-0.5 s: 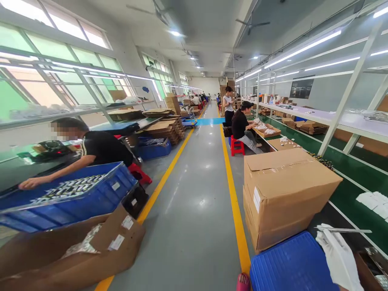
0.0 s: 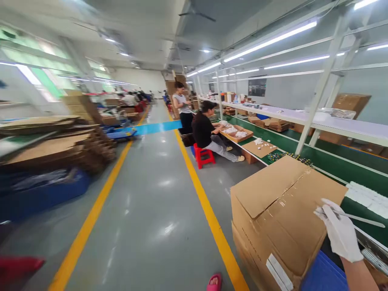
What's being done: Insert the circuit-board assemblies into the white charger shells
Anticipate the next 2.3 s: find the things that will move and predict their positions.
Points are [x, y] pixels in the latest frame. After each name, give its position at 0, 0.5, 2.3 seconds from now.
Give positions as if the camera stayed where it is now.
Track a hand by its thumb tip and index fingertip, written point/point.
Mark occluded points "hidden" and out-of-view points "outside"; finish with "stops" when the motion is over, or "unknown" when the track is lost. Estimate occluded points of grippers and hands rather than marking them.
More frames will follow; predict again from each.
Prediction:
thin metal blade: [355, 217] [282, 162] [290, 155]
right hand: [322, 203]/[322, 200] [290, 169]/[290, 170] [288, 152]/[289, 156]

